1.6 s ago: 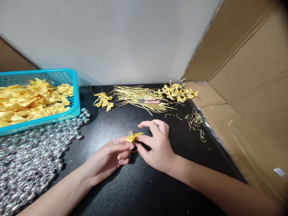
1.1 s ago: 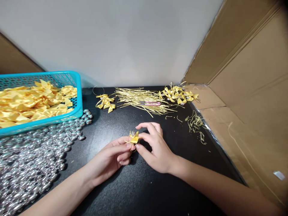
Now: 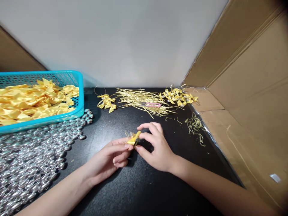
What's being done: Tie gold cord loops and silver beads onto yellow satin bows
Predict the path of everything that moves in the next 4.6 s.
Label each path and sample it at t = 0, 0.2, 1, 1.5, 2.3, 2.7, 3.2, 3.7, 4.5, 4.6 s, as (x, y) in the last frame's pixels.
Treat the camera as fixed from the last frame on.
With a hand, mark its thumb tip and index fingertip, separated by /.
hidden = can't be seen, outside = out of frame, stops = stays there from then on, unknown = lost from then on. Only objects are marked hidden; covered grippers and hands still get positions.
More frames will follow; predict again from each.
yellow satin bow with gold cord and silver bead: (134, 139) (133, 139) (134, 138) (134, 142) (129, 140) (130, 141) (133, 144) (131, 145) (128, 144) (128, 144)
left hand: (133, 147)/(132, 149) (133, 147)/(132, 149) (134, 148)/(132, 150) (132, 150)/(130, 153) (132, 146)/(131, 146) (133, 148)/(131, 146) (136, 148)/(134, 147) (135, 148)/(137, 142) (136, 148)/(136, 143) (136, 147)/(136, 140)
right hand: (137, 145)/(136, 142) (135, 146)/(135, 145) (135, 146)/(137, 148) (141, 142)/(143, 146) (139, 152)/(142, 154) (141, 142)/(140, 147) (130, 156)/(138, 155) (138, 146)/(143, 147) (136, 147)/(136, 150) (137, 147)/(137, 150)

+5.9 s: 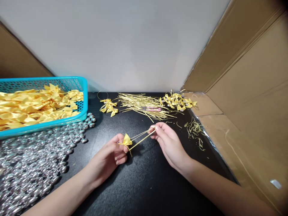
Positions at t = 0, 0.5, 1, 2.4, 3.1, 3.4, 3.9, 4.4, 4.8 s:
yellow satin bow with gold cord and silver bead: (127, 142) (138, 134) (130, 158) (137, 150) (141, 141) (140, 143) (138, 144) (130, 152) (127, 156)
left hand: (127, 148)/(119, 147) (130, 141)/(126, 132) (136, 154)/(140, 158) (128, 151)/(130, 157) (128, 145)/(120, 156) (126, 144)/(112, 164) (115, 138)/(118, 142) (121, 135)/(123, 139) (126, 135)/(128, 140)
right hand: (154, 126)/(154, 130) (150, 134)/(152, 130) (141, 154)/(148, 151) (145, 148)/(150, 147) (149, 139)/(154, 138) (147, 141)/(153, 141) (147, 144)/(148, 143) (149, 144)/(150, 143) (149, 136)/(152, 133)

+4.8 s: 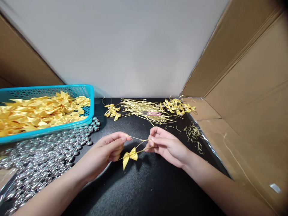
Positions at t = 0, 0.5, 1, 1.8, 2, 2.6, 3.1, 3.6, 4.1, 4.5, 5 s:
yellow satin bow with gold cord and silver bead: (130, 157) (142, 152) (142, 153) (138, 151) (137, 151) (138, 153) (137, 155) (138, 157) (136, 156) (135, 156) (138, 158)
left hand: (129, 137)/(130, 142) (127, 135)/(128, 139) (133, 149)/(132, 153) (137, 152)/(132, 162) (137, 152)/(131, 163) (131, 147)/(131, 135) (139, 159)/(139, 160) (136, 155)/(136, 163) (133, 155)/(135, 161) (135, 153)/(135, 161) (139, 154)/(139, 162)
right hand: (150, 139)/(152, 135) (149, 138)/(152, 137) (147, 141)/(150, 141) (141, 156)/(142, 155) (141, 153)/(140, 155) (144, 149)/(144, 156) (145, 155)/(142, 158) (146, 145)/(142, 150) (147, 151)/(145, 154) (141, 155)/(142, 157) (141, 151)/(141, 154)

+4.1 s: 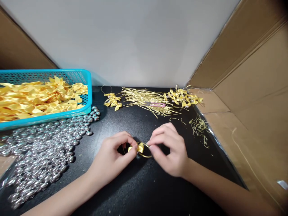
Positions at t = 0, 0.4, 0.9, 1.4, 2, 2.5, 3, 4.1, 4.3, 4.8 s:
yellow satin bow with gold cord and silver bead: (138, 148) (137, 148) (141, 150) (143, 152) (143, 153) (144, 150) (143, 151) (143, 154) stops
left hand: (135, 146)/(137, 153) (137, 145)/(137, 153) (141, 146)/(142, 154) (143, 150)/(143, 157) (142, 149)/(141, 158) unknown
right hand: (150, 144)/(148, 147) (144, 147)/(144, 149) (144, 144)/(144, 147) (145, 146)/(146, 150) (146, 146)/(147, 152) (142, 146)/(145, 152) (143, 146)/(146, 152) (147, 146)/(147, 151) stops

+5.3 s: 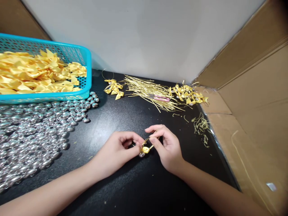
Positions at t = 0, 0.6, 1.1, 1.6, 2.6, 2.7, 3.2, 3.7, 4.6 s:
yellow satin bow with gold cord and silver bead: (144, 150) (145, 150) (144, 147) (144, 146) (146, 146) (146, 144) (139, 136) (139, 136) (144, 144)
left hand: (145, 147)/(144, 151) (144, 146)/(145, 151) (144, 145)/(144, 148) (138, 145)/(144, 148) (138, 144)/(144, 147) (138, 142)/(142, 145) (136, 132)/(136, 134) (137, 131)/(136, 134) (147, 139)/(141, 144)
right hand: (151, 138)/(150, 142) (150, 139)/(151, 144) (160, 150)/(145, 144) (146, 150)/(146, 146) (149, 146)/(149, 152) (148, 149)/(149, 155) (159, 148)/(167, 151) (169, 125)/(176, 128) (164, 112)/(173, 130)

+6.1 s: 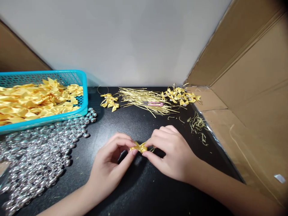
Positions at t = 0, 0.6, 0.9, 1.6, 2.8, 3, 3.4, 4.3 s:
yellow satin bow with gold cord and silver bead: (140, 148) (140, 149) (140, 148) (138, 143) (140, 148) (140, 148) (141, 152) (133, 140)
left hand: (133, 150)/(137, 150) (134, 153)/(140, 156) (132, 154)/(140, 157) (131, 147)/(133, 150) (135, 149)/(131, 156) (135, 149)/(131, 156) (138, 151)/(128, 160) (131, 141)/(120, 149)
right hand: (142, 153)/(146, 151) (145, 149)/(145, 154) (142, 149)/(142, 152) (152, 129)/(153, 128) (148, 147)/(154, 157) (149, 145)/(144, 146) (145, 149)/(150, 155) (162, 125)/(155, 121)

